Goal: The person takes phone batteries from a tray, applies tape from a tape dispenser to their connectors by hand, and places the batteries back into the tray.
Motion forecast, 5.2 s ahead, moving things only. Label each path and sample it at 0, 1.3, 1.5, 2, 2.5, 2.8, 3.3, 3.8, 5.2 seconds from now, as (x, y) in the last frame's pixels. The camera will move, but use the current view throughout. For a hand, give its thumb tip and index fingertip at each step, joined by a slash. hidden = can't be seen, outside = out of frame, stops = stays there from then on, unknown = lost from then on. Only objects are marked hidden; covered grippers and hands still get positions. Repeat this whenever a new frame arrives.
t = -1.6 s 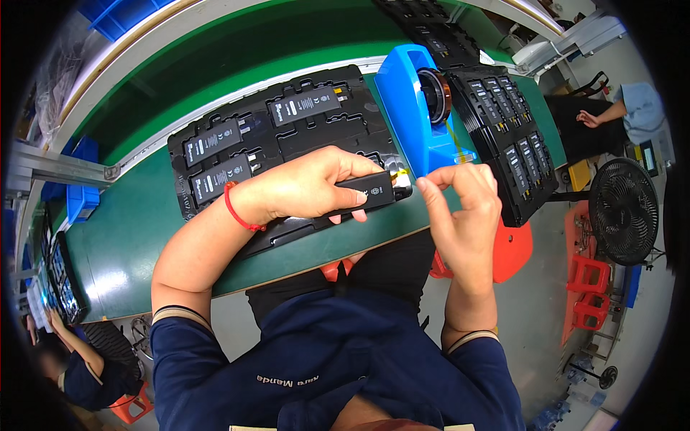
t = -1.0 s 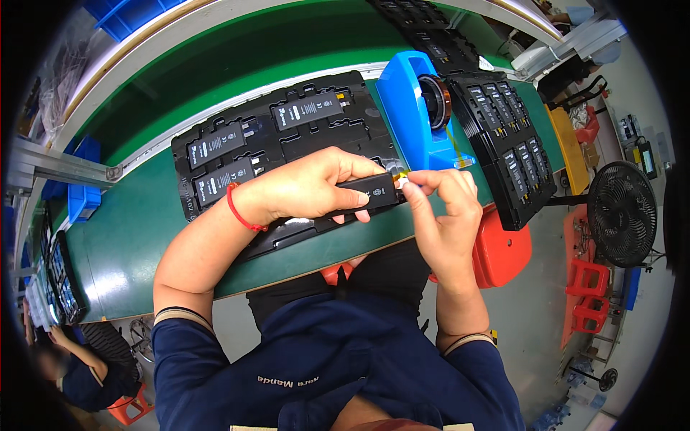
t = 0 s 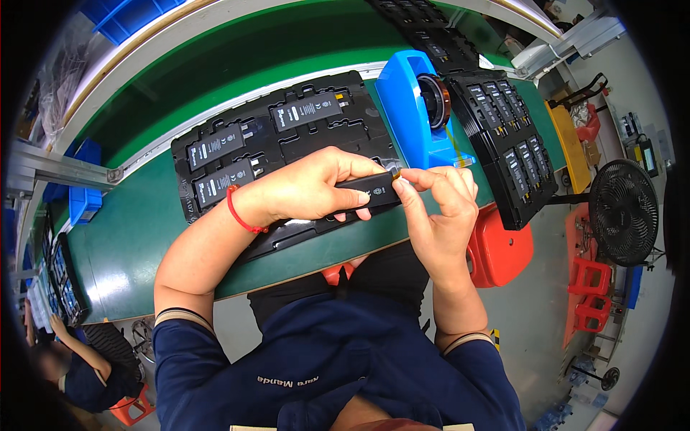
black phone battery: (355, 195) (360, 189) (327, 138) (320, 144) (326, 140) (316, 141) (324, 149) hidden hidden
piece of amber tape: (396, 173) (368, 124) (364, 118) (355, 125) (357, 121) (348, 124) (353, 130) hidden hidden
left hand: (371, 201)/(391, 187) (365, 198)/(378, 180) (336, 140)/(342, 121) (326, 140)/(331, 120) (334, 155)/(338, 123) (322, 153)/(323, 134) (339, 141)/(344, 123) unknown
right hand: (399, 184)/(406, 177) (397, 181)/(394, 169) (407, 179)/(422, 141) (418, 186)/(428, 162) (417, 186)/(419, 174) (409, 191)/(410, 179) (422, 189)/(423, 182) (417, 190)/(423, 197) (426, 192)/(429, 200)

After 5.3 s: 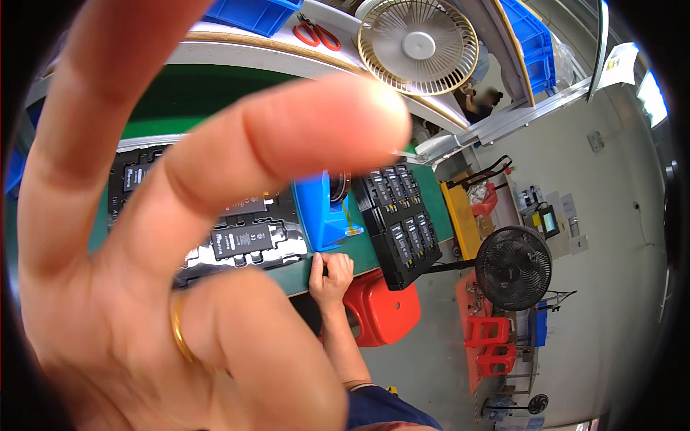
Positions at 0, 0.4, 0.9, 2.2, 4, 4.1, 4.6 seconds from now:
black phone battery: (241, 240) (241, 240) (247, 238) (253, 268) (264, 250) stops
piece of amber tape: hidden hidden (351, 219) (315, 259) (300, 234) (300, 233) (299, 239)
right hand: (318, 254)/(320, 261) (337, 253)/(336, 259) (354, 223)/(354, 221) (321, 259)/(323, 257) (302, 241)/(307, 238) (301, 240)/(307, 235) (299, 243)/(306, 245)

